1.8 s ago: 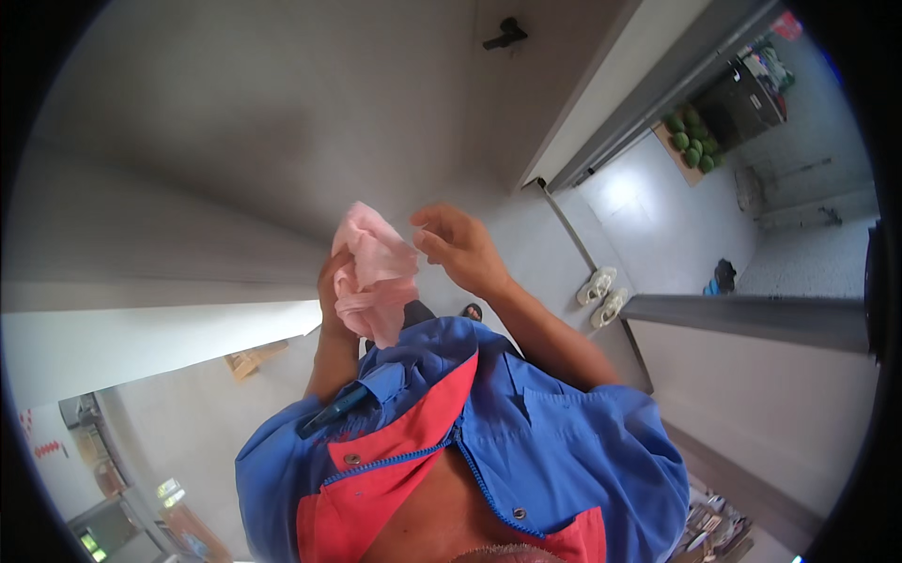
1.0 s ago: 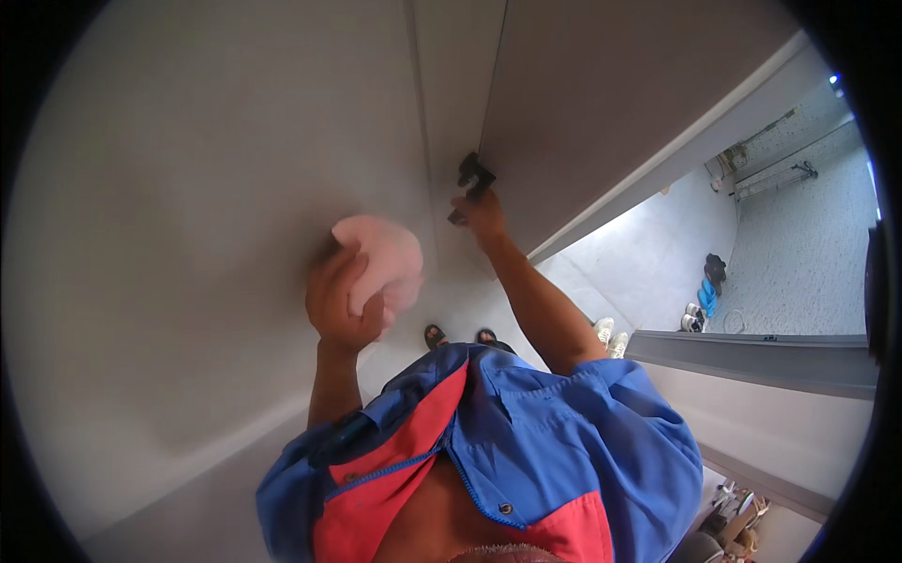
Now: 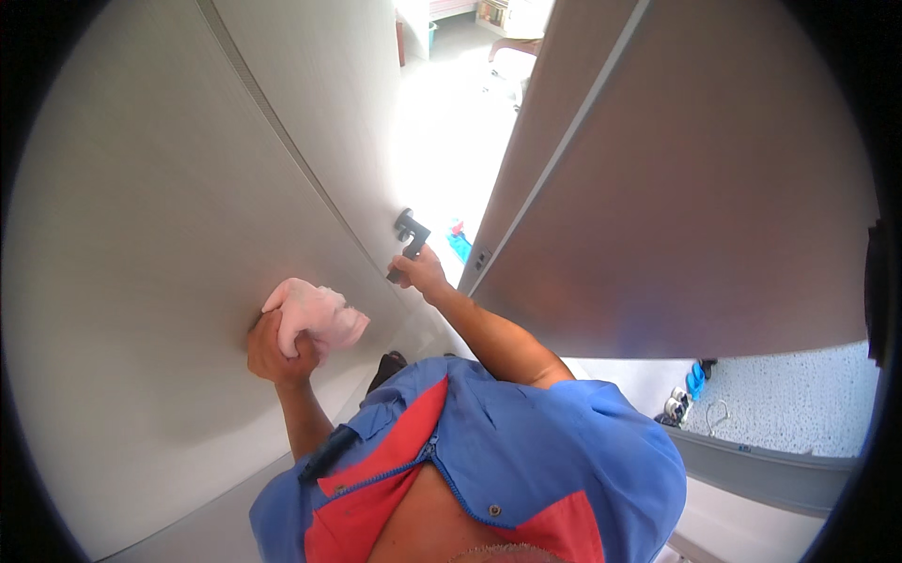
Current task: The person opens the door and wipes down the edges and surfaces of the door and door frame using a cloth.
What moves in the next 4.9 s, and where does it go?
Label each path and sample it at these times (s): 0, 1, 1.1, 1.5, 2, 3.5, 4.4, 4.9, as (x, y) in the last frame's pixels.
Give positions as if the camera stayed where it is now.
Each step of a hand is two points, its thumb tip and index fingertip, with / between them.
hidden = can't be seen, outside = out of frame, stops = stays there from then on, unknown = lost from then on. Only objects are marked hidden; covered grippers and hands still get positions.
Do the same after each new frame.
pink cloth: (316, 315) (333, 322) (338, 321) (369, 252) (380, 240) (353, 368) (386, 410) (413, 496)
gray door with black handle: (204, 239) (214, 256) (210, 268) (218, 293) (228, 315) (208, 313) (297, 356) (295, 469)
left hand: (294, 325)/(281, 309) (338, 323)/(329, 317) (340, 321)/(326, 313) (364, 262)/(357, 245) (371, 252)/(366, 233) (343, 374)/(333, 360) (354, 410)/(344, 399) (378, 498)/(365, 486)
right hand: (396, 255)/(402, 249) (353, 259)/(355, 258) (351, 260)/(354, 259) (356, 262)/(358, 259) (370, 275)/(364, 271) (384, 232)/(382, 234) (458, 281)/(458, 281) (491, 327)/(491, 327)

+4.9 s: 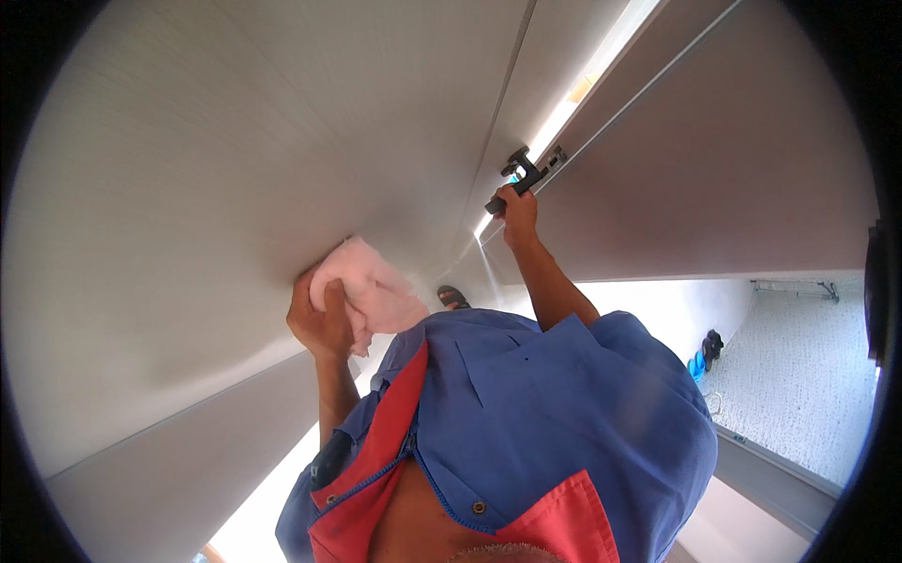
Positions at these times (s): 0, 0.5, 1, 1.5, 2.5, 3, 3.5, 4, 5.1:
pink cloth: (366, 290) (346, 333) (293, 388) hidden hidden hidden hidden hidden hidden
gray door with black handle: (268, 176) (255, 183) (228, 156) hidden hidden hidden hidden hidden hidden
left hand: (329, 274)/(322, 258) (300, 320)/(292, 300) (234, 381)/(218, 354) unknown
right hand: (500, 182)/(501, 183) (504, 202)/(506, 202) (504, 205)/(508, 200) (542, 362)/(524, 372) unknown

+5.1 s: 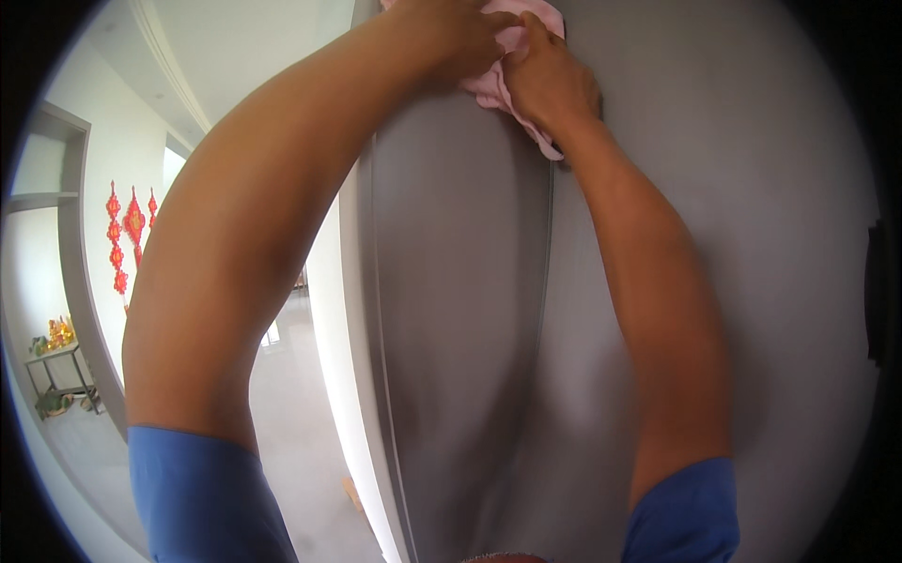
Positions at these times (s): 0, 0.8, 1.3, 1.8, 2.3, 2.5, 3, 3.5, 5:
pink cloth: (505, 63) (488, 6) (402, 186) (457, 247) (559, 233) (550, 285) (466, 304) (493, 396) (620, 117)
left hand: (497, 49)/(509, 11) outside unknown
right hand: (517, 49)/(537, 20) outside (416, 119)/(426, 83) (496, 323)/(502, 259) (563, 152)/(572, 118) (539, 329)/(573, 294) (462, 366)/(481, 324) (513, 408)/(528, 376) (666, 99)/(643, 59)

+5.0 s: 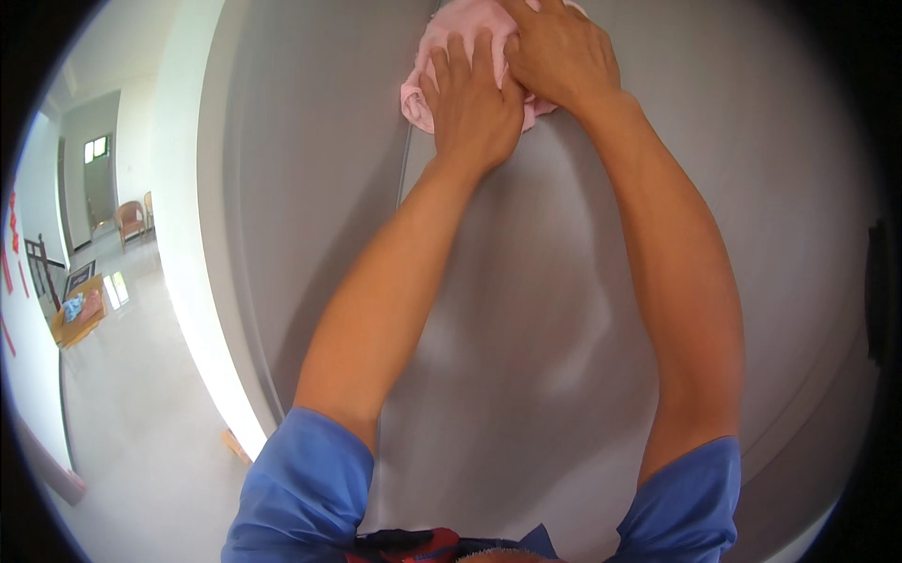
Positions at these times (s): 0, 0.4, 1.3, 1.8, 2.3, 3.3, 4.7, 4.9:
pink cloth: (468, 49) (445, 229) (756, 457) (718, 410) (349, 354) (269, 456) (272, 338) (240, 218)
left hand: (517, 78)/(487, 39) (470, 285)/(442, 244) (730, 495)/(758, 472) (700, 444)/(730, 424) (358, 415)/(366, 381) (261, 470)/(239, 453) (290, 411)/(243, 348) (226, 302)/(192, 206)
right hand: (521, 39)/(510, 2) (458, 259)/(443, 236) (763, 478)/(785, 454) (728, 431)/(754, 413) (390, 391)/(395, 351) (274, 468)/(273, 427) (306, 369)/(324, 292) (265, 273)/(297, 176)

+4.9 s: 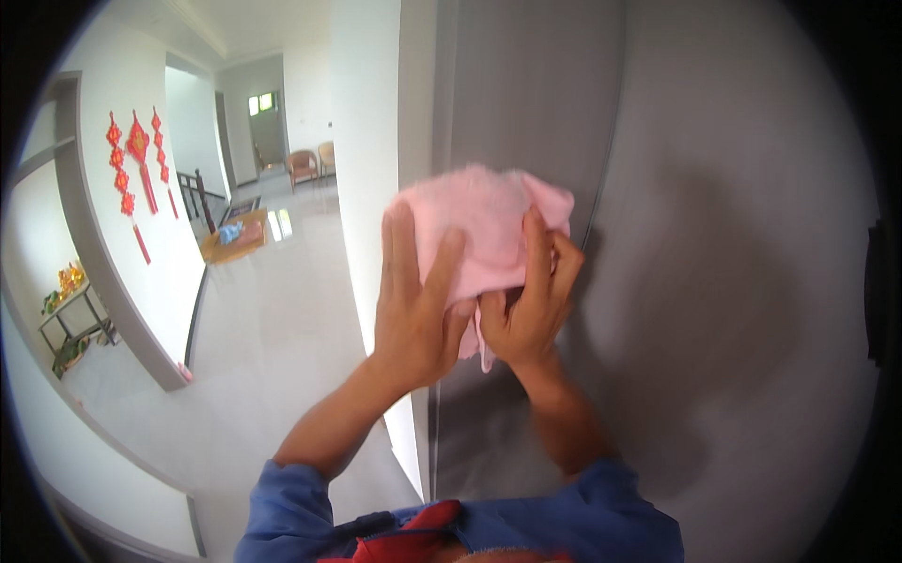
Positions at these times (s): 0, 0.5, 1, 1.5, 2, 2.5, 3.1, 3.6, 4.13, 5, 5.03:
pink cloth: (482, 232) (508, 14) (571, 117) (507, 343) (501, 340) (483, 420) (455, 408) (447, 47) outside outside outside
left hand: (463, 291)/(448, 223) (492, 36)/outside (540, 169)/(556, 98) (473, 396)/(485, 354) (485, 396)/(487, 362) (460, 450)/(467, 420) (439, 423)/(439, 404) (476, 98)/(445, 29) unknown
right hand: (492, 271)/(530, 209) (530, 29)/outside (571, 150)/(609, 103) (504, 355)/(540, 325) (506, 356)/(535, 328) (473, 421)/(502, 399) (455, 417)/(477, 393) (455, 93)/(486, 21) unknown

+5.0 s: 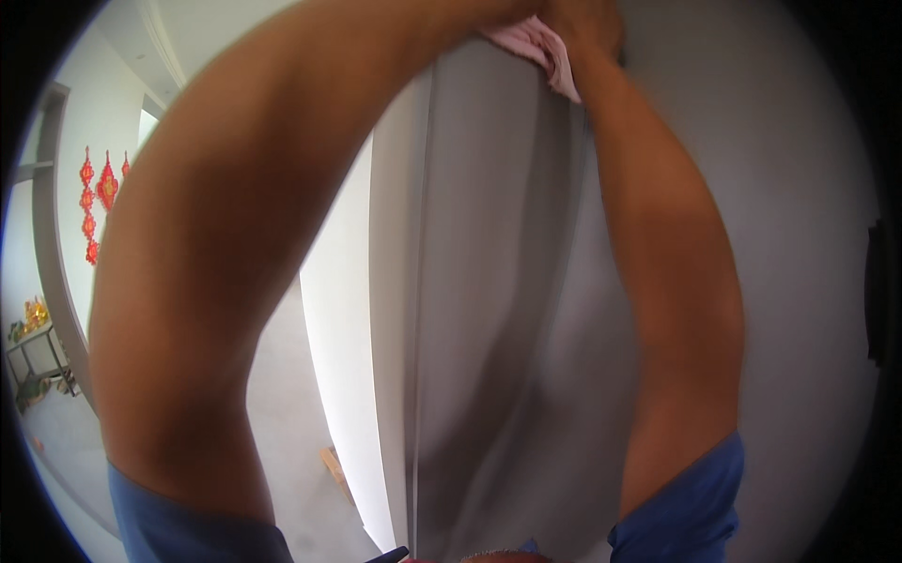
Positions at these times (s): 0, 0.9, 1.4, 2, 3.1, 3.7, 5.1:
pink cloth: (540, 46) (519, 458) (546, 398) (455, 528) (471, 519) (434, 536) (456, 405)
left hand: outside (491, 507)/(508, 473) (540, 442)/(528, 395) (452, 546)/(431, 515) (460, 548)/(466, 525) (430, 539)/(409, 520) (454, 445)/(415, 405)
right hand: outside (512, 465)/(539, 431) (550, 431)/(573, 400) (460, 538)/(468, 524) (474, 512)/(481, 504) (430, 542)/(434, 531) (467, 423)/(486, 375)

